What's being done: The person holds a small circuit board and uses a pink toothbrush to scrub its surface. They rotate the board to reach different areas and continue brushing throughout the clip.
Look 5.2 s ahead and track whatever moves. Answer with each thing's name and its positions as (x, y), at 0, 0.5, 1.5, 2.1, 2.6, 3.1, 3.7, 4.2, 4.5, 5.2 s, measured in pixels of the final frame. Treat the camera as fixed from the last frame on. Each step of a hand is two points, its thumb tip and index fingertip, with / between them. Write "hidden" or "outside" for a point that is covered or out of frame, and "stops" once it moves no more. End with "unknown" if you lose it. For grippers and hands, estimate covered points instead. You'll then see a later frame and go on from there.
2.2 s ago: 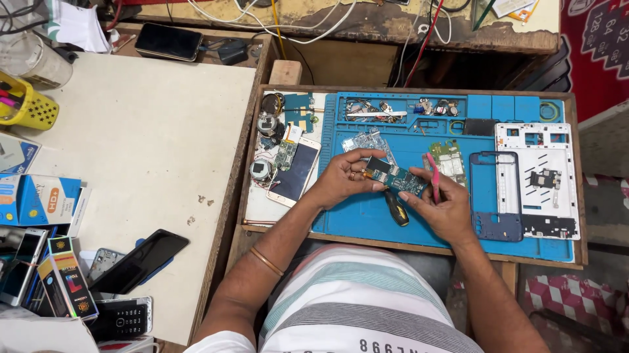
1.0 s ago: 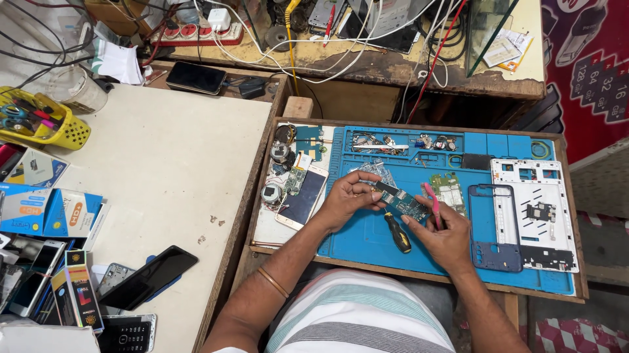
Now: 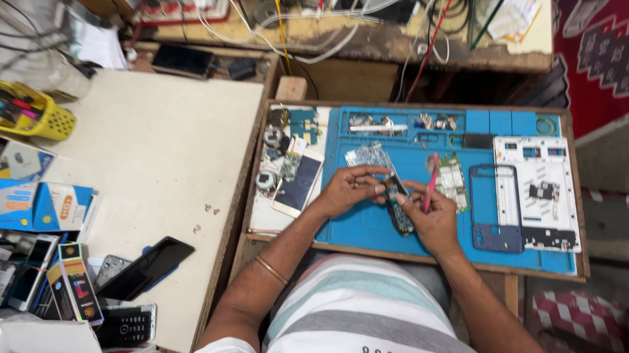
small teal circuit board: (397, 203) (402, 202) (401, 203) (392, 189) (391, 184) (391, 184) (391, 186) (391, 183) (392, 184) (400, 181)
pink toothbrush: (431, 183) (437, 181) (435, 182) (431, 187) (432, 183) (433, 182) (436, 185) (435, 185) (435, 186) (453, 184)
left hand: (378, 189)/(388, 173) (377, 185)/(386, 176) (382, 190)/(386, 183) (374, 178)/(378, 177) stops
right hand: (400, 201)/(402, 185) (402, 198)/(404, 183) (400, 200)/(403, 185) (398, 205)/(402, 185) (399, 203)/(403, 183) (401, 200)/(404, 182) (401, 201)/(405, 184) (400, 203)/(406, 184) (401, 203)/(406, 186) (414, 195)/(422, 179)

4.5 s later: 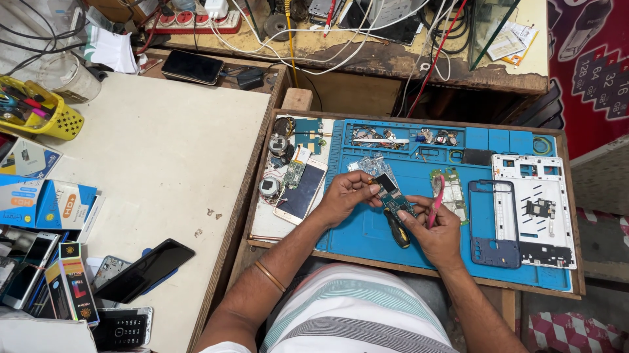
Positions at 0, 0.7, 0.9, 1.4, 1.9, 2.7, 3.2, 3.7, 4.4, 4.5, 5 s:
pink toothbrush: (436, 201) (454, 199) (460, 201) (459, 204) (463, 203) (459, 204) (448, 206) stops
left hand: (374, 188)/(377, 188) (376, 190)/(378, 189) (379, 195)/(382, 192) (377, 196)/(381, 184) (380, 201)/(385, 173) (379, 194)/(383, 174) (375, 188)/(377, 170) (376, 190)/(382, 172) stops
right hand: (403, 216)/(408, 199) (415, 209)/(423, 193) (420, 207)/(428, 194) (419, 208)/(428, 198) (422, 206)/(430, 197) (419, 206)/(429, 197) (409, 213)/(425, 187) (409, 215)/(423, 190) stops

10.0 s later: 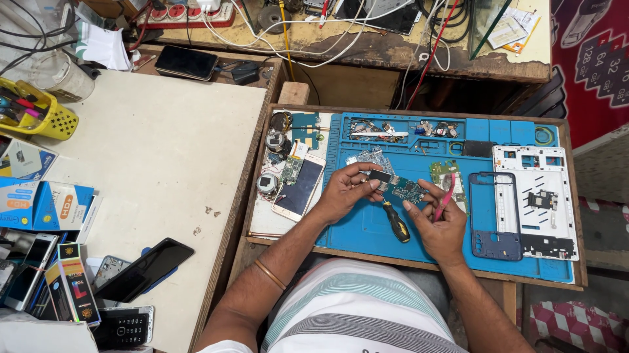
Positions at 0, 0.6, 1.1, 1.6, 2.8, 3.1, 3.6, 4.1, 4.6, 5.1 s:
pink toothbrush: (446, 198) (446, 198) (448, 196) (444, 183) (439, 195) (440, 196) (446, 199) (444, 200) (440, 196) (440, 195)
right hand: (408, 207)/(420, 183) (408, 206)/(421, 182) (411, 205)/(425, 179) (428, 199)/(425, 181) (409, 205)/(421, 180) (410, 203)/(423, 180) (413, 201)/(426, 180) (414, 201)/(424, 184) (411, 200)/(423, 177) (409, 200)/(421, 176)

